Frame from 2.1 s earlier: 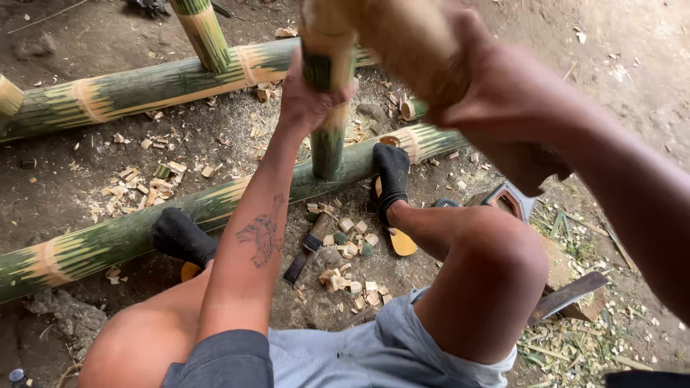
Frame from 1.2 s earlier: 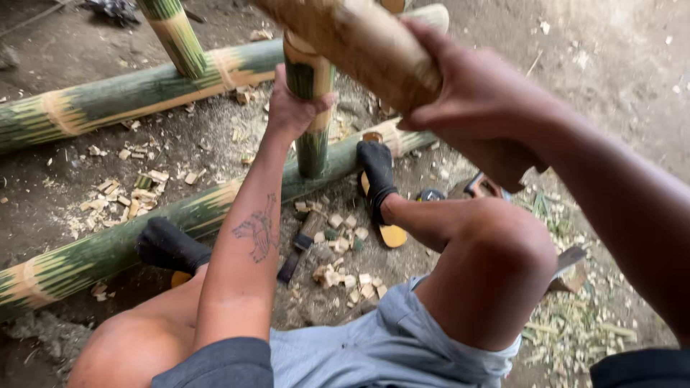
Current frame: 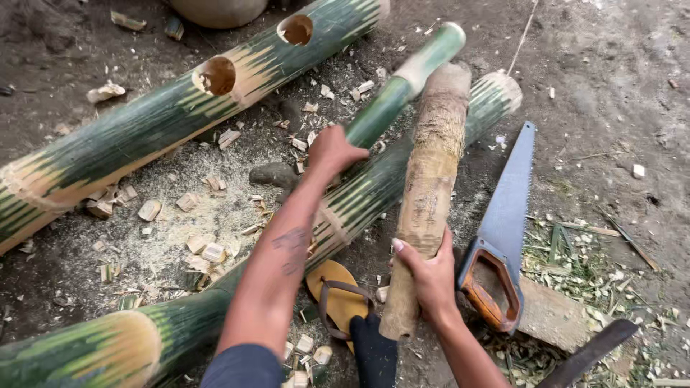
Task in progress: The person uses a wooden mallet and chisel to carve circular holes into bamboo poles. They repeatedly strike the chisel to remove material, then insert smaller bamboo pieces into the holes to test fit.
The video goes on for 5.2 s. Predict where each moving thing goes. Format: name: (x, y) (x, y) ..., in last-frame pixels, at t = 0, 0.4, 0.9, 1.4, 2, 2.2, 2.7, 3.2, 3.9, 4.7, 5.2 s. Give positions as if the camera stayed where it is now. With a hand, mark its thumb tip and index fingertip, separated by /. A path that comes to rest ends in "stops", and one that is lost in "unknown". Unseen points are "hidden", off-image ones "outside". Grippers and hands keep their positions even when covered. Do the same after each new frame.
wooden log mallet: (428, 194) (429, 189) outside outside hidden outside outside hidden outside hidden outside
slim dark green bamboo tube: (394, 97) (233, 173) (107, 345) (129, 350) (155, 318) (148, 322) (177, 326) (168, 359) (184, 319) (185, 326) (185, 309)
left hand: (358, 157)/(340, 142) (236, 184)/(252, 109) (229, 209)/(155, 175) (241, 232)/(179, 184) (254, 211)/(180, 179) (247, 214)/(183, 176) (268, 202)/(205, 147) (271, 225)/(209, 159) (283, 221)/(217, 149) (275, 228)/(223, 161) (274, 218)/(222, 161)
right hand: (396, 244)/(427, 219) (388, 279)/(427, 230) outside/(463, 257) outside/(450, 347) unknown

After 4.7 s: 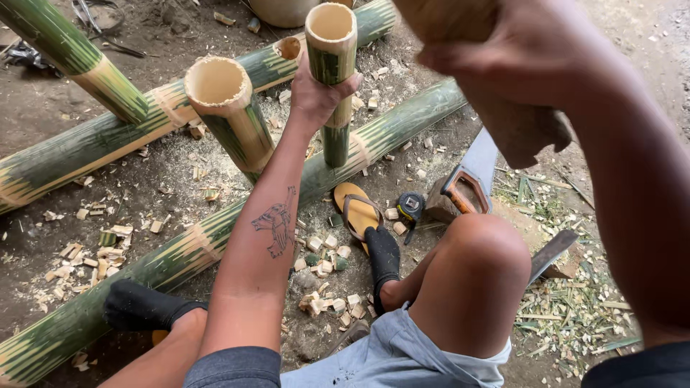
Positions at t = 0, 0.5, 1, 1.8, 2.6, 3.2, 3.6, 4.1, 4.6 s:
wooden log mallet: (485, 59) (501, 89) (454, 121) (415, 147) (414, 235) stops
wide short bamboo tube: (234, 121) (234, 121) (234, 121) (234, 121) (234, 121) (252, 128) (482, 109) (480, 163) (452, 150)
slim dark green bamboo tube: (334, 86) (331, 85) (336, 89) (334, 85) (334, 85) (334, 85) (476, 69) (541, 140) (518, 129)
long green bamboo pole: (201, 244) (201, 244) (201, 244) (201, 244) (198, 265) (188, 270) (306, 203) (327, 198) (207, 294)
left hand: (363, 81)/(337, 50) (359, 83)/(335, 51) (362, 85)/(338, 57) (358, 176)/(348, 166) (210, 278)/(176, 248) (187, 322)/(159, 274) (312, 232)/(291, 193) (337, 220)/(322, 179) (301, 190)/(297, 187)
right hand: (418, 78)/(432, 11) (413, 83)/(433, 34) unknown

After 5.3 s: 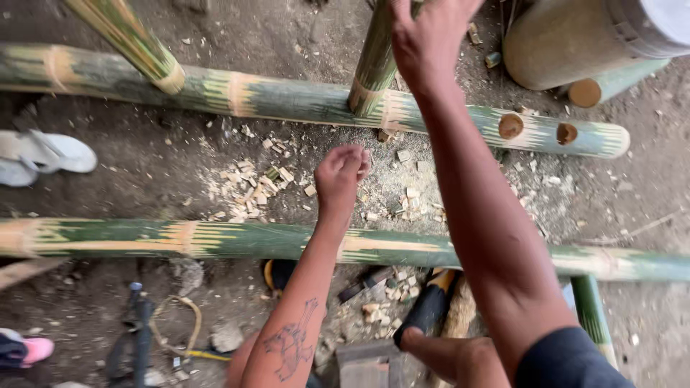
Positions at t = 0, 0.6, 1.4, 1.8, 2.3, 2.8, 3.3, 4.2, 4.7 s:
olive green bamboo tube with tapered end: (375, 59) (384, 148) (405, 202) (376, 205) (399, 209) (379, 184) (274, 188) (315, 223) (337, 242)
left hand: (360, 158)/(364, 158) (357, 163)/(358, 170) (402, 171)/(401, 185) (392, 166)/(393, 179) (395, 173)/(396, 189) (376, 164)/(377, 187) (238, 187)/(243, 189) (301, 271)/(296, 267) (329, 284)/(329, 279)
right hand: (400, 5)/outside (377, 189)/(397, 166) (416, 189)/(403, 193) (423, 214)/(407, 210) (432, 183)/(409, 177) (394, 203)/(373, 199) (307, 237)/(301, 214) (338, 265)/(338, 256) (364, 293)/(357, 270)

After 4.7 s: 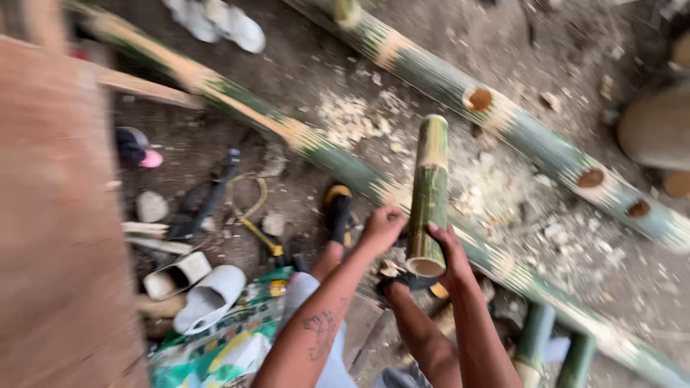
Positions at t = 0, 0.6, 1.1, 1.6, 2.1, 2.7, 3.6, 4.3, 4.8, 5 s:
wooden log mallet: hidden (485, 334) (485, 334) (485, 334) (485, 334) (485, 334) (485, 334) (404, 369) (400, 354) (400, 354)
wide short bamboo tube: (533, 345) (533, 345) (533, 345) outside outside outside stops
slim dark green bamboo tube: (577, 361) (577, 361) (577, 361) outside outside outside hidden hidden hidden hidden
long green bamboo pole: (372, 183) (372, 183) (413, 187) (424, 184) (408, 183) (417, 196) stops
olive green bamboo tube with tapered end: (429, 196) (510, 209) (541, 270) (537, 274) (504, 250) (509, 230) (576, 313) (547, 272) (525, 248) (520, 228)
yellow flip-flop: hidden (445, 307) (445, 307) (445, 307) (445, 307) (445, 307) (445, 307) (445, 307) (467, 324) (482, 345)
black and yellow tape measure: hidden hidden (484, 350) (484, 350) (484, 350) (484, 350) (484, 350) (484, 350) (484, 350) (469, 347)
left hand: (404, 221)/(402, 221) (465, 219)/(465, 215) (408, 223)/(440, 197) (420, 215)/(453, 191) (420, 216)/(456, 187) (456, 221)/(467, 192) (567, 334)/(587, 301) (538, 291)/(551, 250) (522, 263)/(540, 221) (514, 239)/(525, 200)
right hand: (436, 231)/(433, 221) (515, 239)/(528, 230) (549, 279)/(532, 266) (527, 295)/(528, 271) (493, 280)/(508, 257) (485, 266)/(498, 244) (474, 347)/(474, 346) (408, 340)/(418, 346) (469, 343)/(470, 342) (480, 360)/(480, 358)

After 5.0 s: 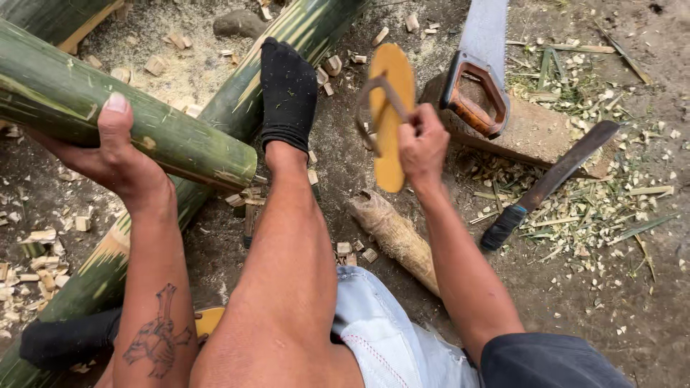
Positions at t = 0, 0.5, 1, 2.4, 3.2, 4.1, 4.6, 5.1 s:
wooden log mallet: (399, 241) (399, 241) (399, 241) hidden (452, 244) (398, 201) stops
olive green bamboo tube with tapered end: (102, 108) (115, 124) (88, 173) (62, 206) (399, 62) (272, 107) hidden hidden
yellow flip-flop: (388, 116) (338, 136) stops
black and yellow tape measure: (392, 136) (398, 174) hidden (410, 152) stops
left hand: (117, 122)/(26, 109) (137, 128)/(60, 107) (137, 159)/(56, 151) (118, 196)/(36, 213) (422, 106)/(407, 75) (322, 119)/(297, 96) unknown
right hand: (404, 126)/(402, 124) (403, 185)/(413, 146) (332, 197)/(321, 180) (354, 193)/(350, 181) (432, 257)/(442, 214) (345, 200)/(343, 190) (336, 224)/(333, 220) (192, 185)/(190, 175)

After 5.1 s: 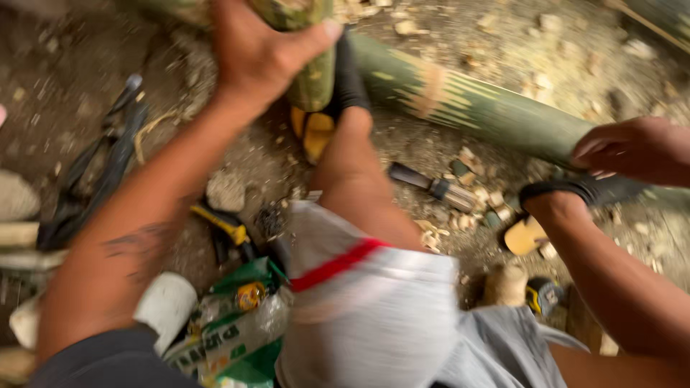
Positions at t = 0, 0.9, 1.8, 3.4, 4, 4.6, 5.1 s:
long green bamboo pole: (429, 92) (429, 92) (429, 92) (565, 92) (539, 100) (517, 91) (521, 106)
olive green bamboo tube with tapered end: hidden (241, 110) (249, 131) (467, 141) stops
yellow flip-flop: (525, 234) (525, 234) hidden (614, 240) (607, 234) stops
yellow flip-flop: (314, 131) (314, 131) (314, 131) (314, 131) (314, 131) (410, 217) (415, 230)
wooden-handled chisel: (434, 186) (434, 186) (434, 186) (434, 186) (504, 197) (517, 187) (517, 187)
right hand: (568, 156)/(564, 148) (445, 158)/(443, 155) (439, 137)/(438, 132) (624, 257)/(619, 251) (531, 219)/(527, 192) (450, 226)/(437, 214) (506, 248)/(500, 240)

